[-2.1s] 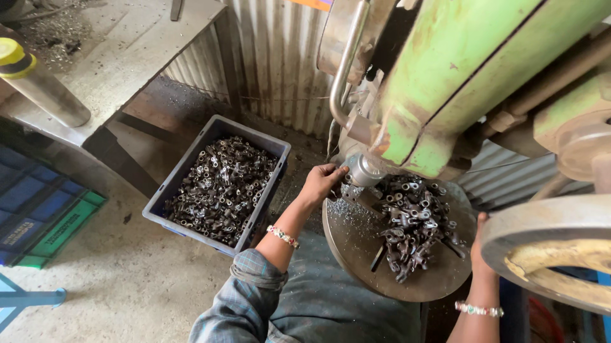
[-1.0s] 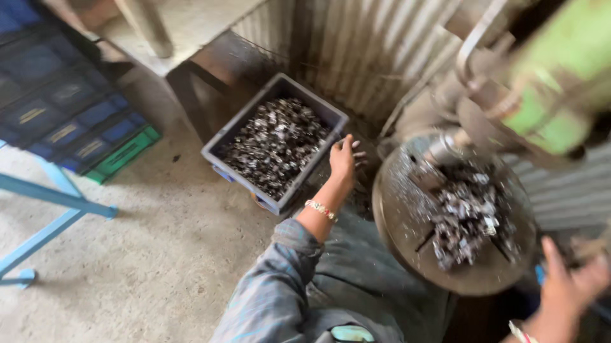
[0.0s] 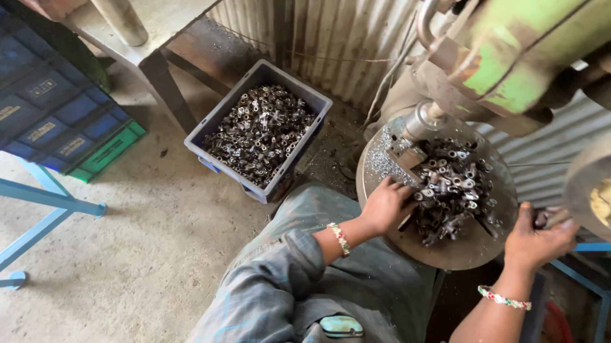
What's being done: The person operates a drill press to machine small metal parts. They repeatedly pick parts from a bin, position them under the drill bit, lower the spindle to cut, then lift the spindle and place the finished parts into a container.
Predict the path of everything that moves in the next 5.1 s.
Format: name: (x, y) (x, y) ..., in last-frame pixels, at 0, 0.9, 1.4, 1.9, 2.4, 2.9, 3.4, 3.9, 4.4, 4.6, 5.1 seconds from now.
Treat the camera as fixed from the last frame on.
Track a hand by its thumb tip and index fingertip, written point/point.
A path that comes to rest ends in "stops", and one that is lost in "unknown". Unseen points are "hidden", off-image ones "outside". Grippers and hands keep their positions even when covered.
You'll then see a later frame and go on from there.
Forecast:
drill press feed lever: (558, 217) (565, 222) outside outside (610, 187) (554, 219) (603, 192) (604, 139) (557, 220) stops
small metal part: (411, 198) (392, 133) (399, 140) (398, 144) (384, 126) (386, 131) (388, 141) (391, 143) (372, 123) (326, 96) hidden
left hand: (416, 205)/(412, 190) (387, 133)/(389, 126) (394, 139)/(399, 133) (397, 142)/(400, 138) (380, 118)/(381, 116) (388, 121)/(377, 133) (396, 130)/(390, 139) (401, 130)/(395, 138) (366, 109)/(366, 119) (314, 100)/(319, 104) (417, 214)/(407, 205)
right hand: (521, 209)/(541, 219) (534, 206)/(553, 220) (540, 214)/(562, 224) (600, 150)/(595, 147) (556, 174)/(563, 185) (532, 203)/(542, 215) (544, 185)/(553, 196) outside (531, 203)/(537, 215) (529, 197)/(538, 210) (523, 199)/(568, 196)

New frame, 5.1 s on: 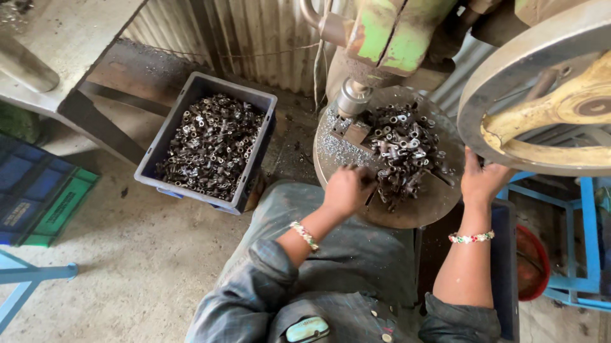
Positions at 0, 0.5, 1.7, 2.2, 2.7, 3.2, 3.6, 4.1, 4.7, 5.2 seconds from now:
drill press feed lever: (496, 149) (499, 148) (537, 106) (534, 88) (492, 156) (527, 115) (526, 71) (514, 164) (496, 164) (481, 164)
small metal part: (368, 178) hidden (342, 120) (339, 118) (328, 114) (338, 122) (341, 118) (285, 106) hidden hidden
small metal part: hidden hidden hidden hidden hidden hidden hidden hidden (364, 181) (339, 161)
left hand: (377, 183)/(367, 176) (391, 189)/(377, 180) (339, 116)/(341, 115) (335, 112)/(337, 111) (326, 105)/(322, 120) (339, 109)/(339, 122) (343, 106)/(345, 117) (274, 103)/(284, 111) (370, 181)/(369, 173) (377, 178)/(372, 165)
right hand: (464, 142)/(500, 128) (471, 145)/(481, 151) (493, 100)/(498, 113) (494, 79)/(509, 76) (470, 139)/(494, 136) (488, 115)/(490, 128) (525, 42)/(520, 64) (488, 159)/(490, 167) (465, 153)/(481, 143) (464, 157)/(476, 156)

